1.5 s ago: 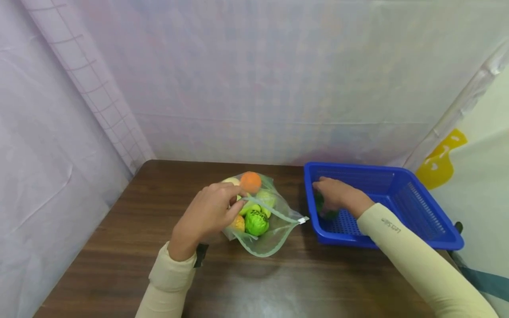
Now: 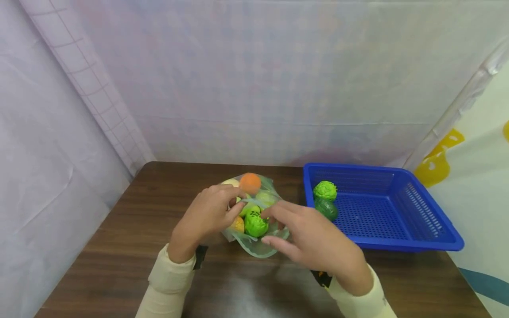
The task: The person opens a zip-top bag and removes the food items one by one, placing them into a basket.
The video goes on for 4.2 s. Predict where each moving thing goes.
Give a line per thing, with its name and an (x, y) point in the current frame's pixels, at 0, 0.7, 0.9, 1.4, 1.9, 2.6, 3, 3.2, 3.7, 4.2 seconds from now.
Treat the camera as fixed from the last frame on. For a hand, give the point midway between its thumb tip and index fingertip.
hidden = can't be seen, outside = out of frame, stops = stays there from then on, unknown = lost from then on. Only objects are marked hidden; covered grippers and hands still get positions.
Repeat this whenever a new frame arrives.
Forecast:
bright green toy cabbage: (256, 224) (249, 225) (248, 225) (249, 224) (250, 226) (250, 229) (250, 233) (250, 235) (250, 241) (255, 244)
right hand: (260, 229) (244, 228) (245, 221) (248, 223) (250, 225) (251, 227) (250, 230) (249, 230) (250, 238) (249, 243)

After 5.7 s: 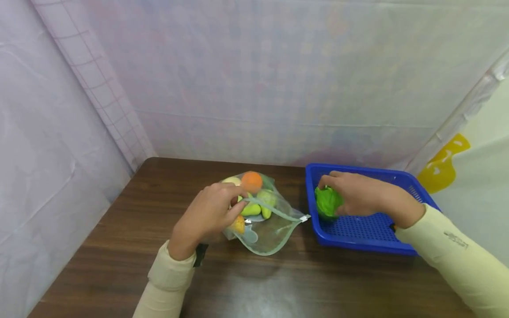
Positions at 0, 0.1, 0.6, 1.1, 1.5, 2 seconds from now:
bright green toy cabbage: (328, 202) (330, 207) (333, 221) (329, 224) stops
right hand: (324, 203) (327, 209) (331, 222) (323, 220) (325, 224) (320, 215)

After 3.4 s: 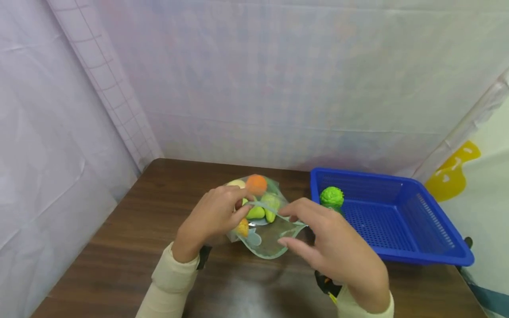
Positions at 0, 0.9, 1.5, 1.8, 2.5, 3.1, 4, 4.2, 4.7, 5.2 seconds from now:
clear zip-top bag: (265, 220) (268, 211) (268, 212) (268, 214) (267, 215) (268, 213) (269, 211) (268, 210) (268, 211) hidden
red and yellow mango: (242, 227) (242, 227) (238, 230) hidden hidden (242, 232) (248, 232) (250, 234) (257, 238) hidden
right hand: (276, 227) (242, 224) (231, 222) (231, 227) (236, 230) (240, 231) (246, 231) (246, 232) (252, 240) unknown

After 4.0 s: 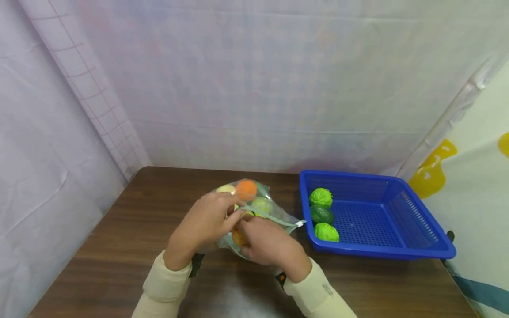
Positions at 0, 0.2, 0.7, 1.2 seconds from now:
red and yellow mango: (239, 238) (241, 239) (248, 243) hidden
right hand: (237, 236) (238, 237) (244, 245) unknown

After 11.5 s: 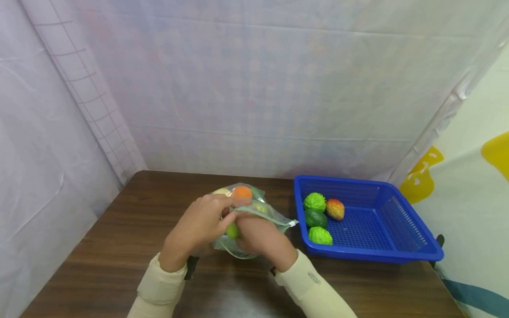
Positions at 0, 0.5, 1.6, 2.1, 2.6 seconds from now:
clear zip-top bag: (254, 215) (254, 213) (254, 213) (242, 220) hidden
smooth light green fruit: (233, 231) (235, 234) (239, 247) (253, 233) hidden
right hand: (233, 230) (235, 233) (234, 246) (247, 238) unknown

